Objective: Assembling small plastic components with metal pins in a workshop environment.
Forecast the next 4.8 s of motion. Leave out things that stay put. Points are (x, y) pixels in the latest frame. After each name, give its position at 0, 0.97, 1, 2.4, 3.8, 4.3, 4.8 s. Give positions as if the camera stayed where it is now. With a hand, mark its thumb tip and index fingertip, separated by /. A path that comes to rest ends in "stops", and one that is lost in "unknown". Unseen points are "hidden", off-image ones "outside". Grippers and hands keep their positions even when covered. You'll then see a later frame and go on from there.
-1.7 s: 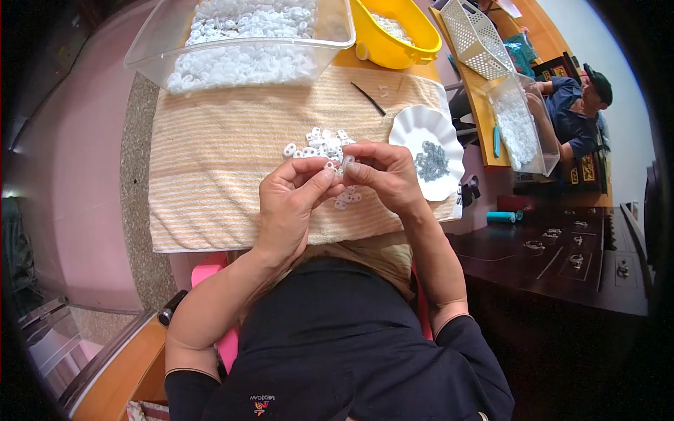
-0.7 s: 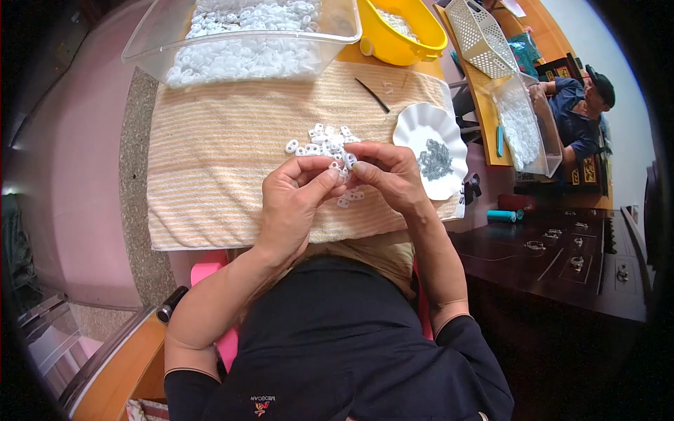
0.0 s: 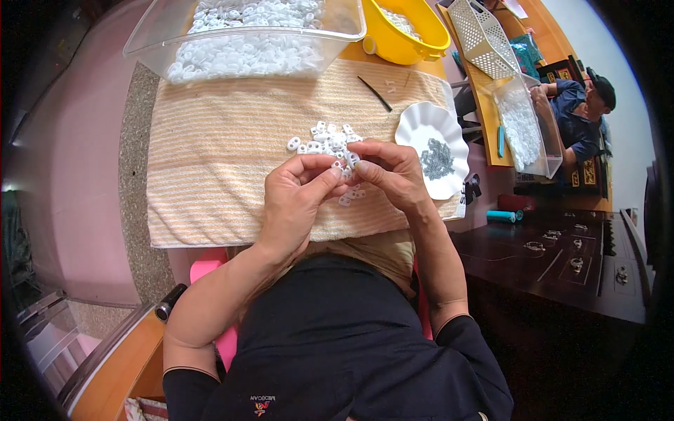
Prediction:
white oval two-hole plastic housing: (353, 160) (347, 166) (347, 166) (349, 170) stops
left hand: (336, 170)/(336, 160) (338, 172)/(337, 163) (338, 172)/(338, 163) (340, 175)/(342, 167) (342, 170)/(344, 165) (346, 178)/(344, 180) (344, 171)/(344, 174)
right hand: (360, 165)/(348, 148) (354, 171)/(343, 156) (354, 171)/(342, 157) (354, 176)/(344, 161) (356, 175)/(344, 159) (356, 184)/(347, 169) (353, 187)/(345, 161)

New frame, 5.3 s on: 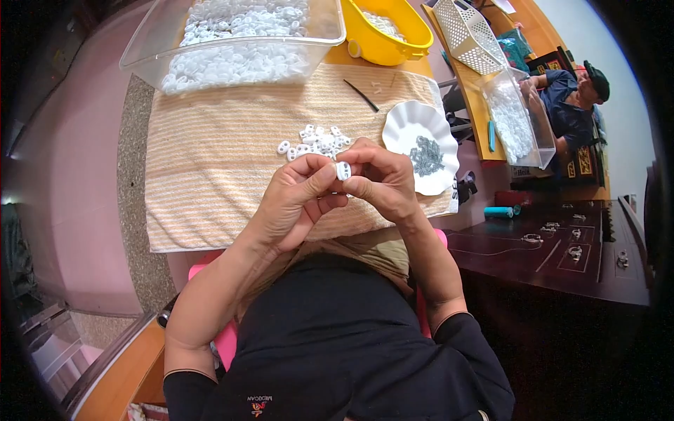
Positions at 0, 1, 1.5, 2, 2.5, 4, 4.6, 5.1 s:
teal-handled folding knife: (491, 136) (491, 136) (491, 136) (491, 136) (491, 136) (491, 136) (489, 136) (479, 152)
white oval two-hole plastic housing: (343, 171) (341, 171) (340, 173) (341, 174) (338, 170) (336, 176) stops
left hand: (329, 166)/(334, 168) (328, 167)/(335, 167) (326, 168)/(333, 167) (328, 169)/(334, 174) (326, 166)/(331, 167) (329, 172)/(330, 168) (335, 186)/(335, 176) (337, 179)/(337, 173)
right hand: (343, 186)/(337, 159) (338, 188)/(338, 161) (339, 188)/(341, 161) (339, 189)/(339, 163) (337, 186)/(337, 158) (461, 122)/(460, 118) (477, 135)/(486, 139) (478, 155)/(483, 156)

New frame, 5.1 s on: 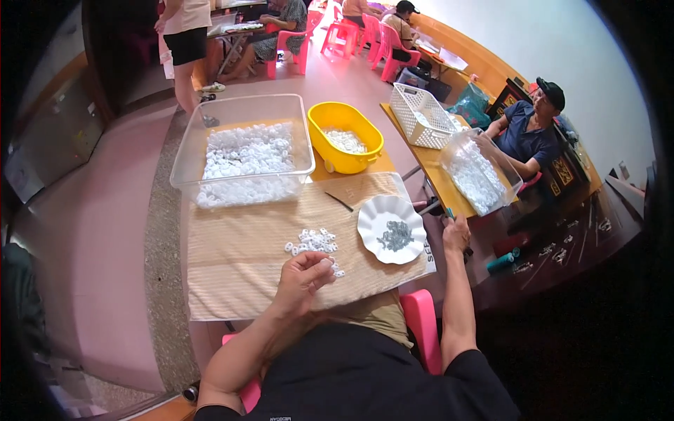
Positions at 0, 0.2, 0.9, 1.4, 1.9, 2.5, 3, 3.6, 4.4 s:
teal-handled folding knife: (451, 216) (452, 210) (342, 281) (338, 278) (358, 272) (365, 281) (368, 284) (372, 287) (371, 290)
right hand: (450, 219)/(455, 218) (452, 214)/(456, 211) (344, 284)/(344, 279) (345, 272)/(344, 272) (372, 247)/(369, 250) (352, 256)/(356, 258) (352, 258)/(356, 260) (353, 258)/(355, 261) (348, 264)/(352, 266)

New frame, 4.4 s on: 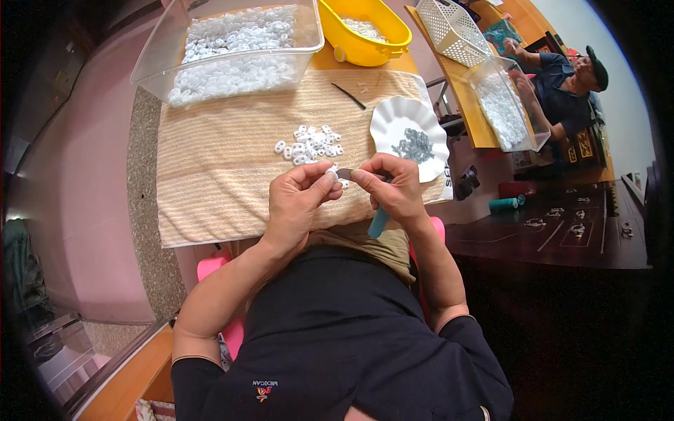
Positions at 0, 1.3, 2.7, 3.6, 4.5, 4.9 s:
teal-handled folding knife: (381, 214) (341, 179) (310, 210) (482, 122) (476, 128) (476, 128)
white oval two-hole plastic housing: (333, 175) (327, 171) (292, 158) hidden (334, 175) (332, 172)
left hand: (331, 176)/(333, 166) (321, 166)/(334, 169) (282, 154)/(290, 151) unknown
right hand: (355, 176)/(360, 179) (348, 184)/(356, 183) (327, 201)/(330, 187) (481, 128)/(485, 123) (343, 188)/(335, 164) (339, 181)/(332, 168)

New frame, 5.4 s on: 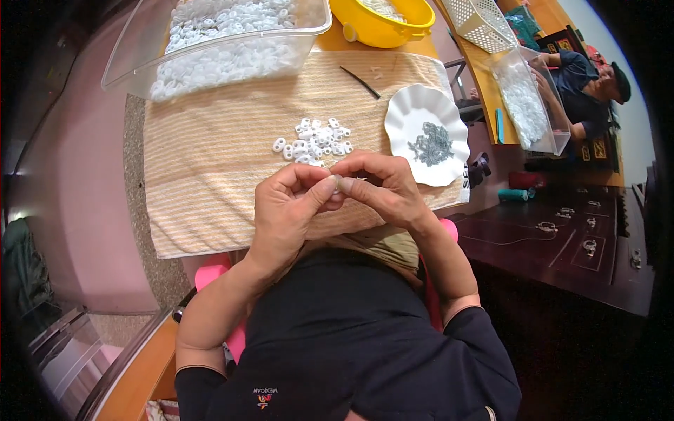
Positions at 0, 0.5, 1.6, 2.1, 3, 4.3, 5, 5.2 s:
white oval two-hole plastic housing: (338, 183) (334, 177) (333, 177) (332, 179) (336, 188) (336, 196) (322, 204) (322, 205)
left hand: (330, 181)/(332, 175) (323, 175)/(325, 171) (321, 174)/(324, 166) (324, 177)/(327, 169) (327, 178)/(326, 177) (331, 181)/(338, 183) (347, 198)/(348, 191) (348, 200)/(350, 188)
right hand: (343, 184)/(334, 175) (346, 178)/(336, 168) (348, 179)/(337, 168) (342, 183)/(337, 180) (346, 182)/(343, 182) (345, 193)/(345, 193) (358, 182)/(352, 181) (355, 177)/(350, 177)

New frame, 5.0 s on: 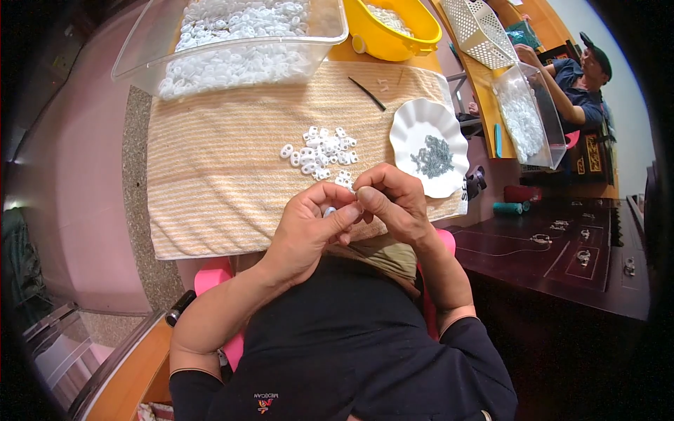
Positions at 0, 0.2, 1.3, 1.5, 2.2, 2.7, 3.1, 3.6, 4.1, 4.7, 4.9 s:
white oval two-hole plastic housing: (329, 212) (329, 212) (313, 199) stops
small white plastic insert: (357, 202) (356, 201) (343, 188) stops
left hand: (354, 206)/(354, 200) (355, 208)/(356, 196) (338, 192)/(342, 182) stops
right hand: (364, 191)/(358, 190) (362, 186)/(356, 186) (356, 185)/(351, 188) (356, 185)/(351, 188) (355, 186)/(348, 187) (351, 188)/(347, 189) (348, 187)/(341, 188) (360, 179)/(342, 182) (353, 184)/(345, 187) stops

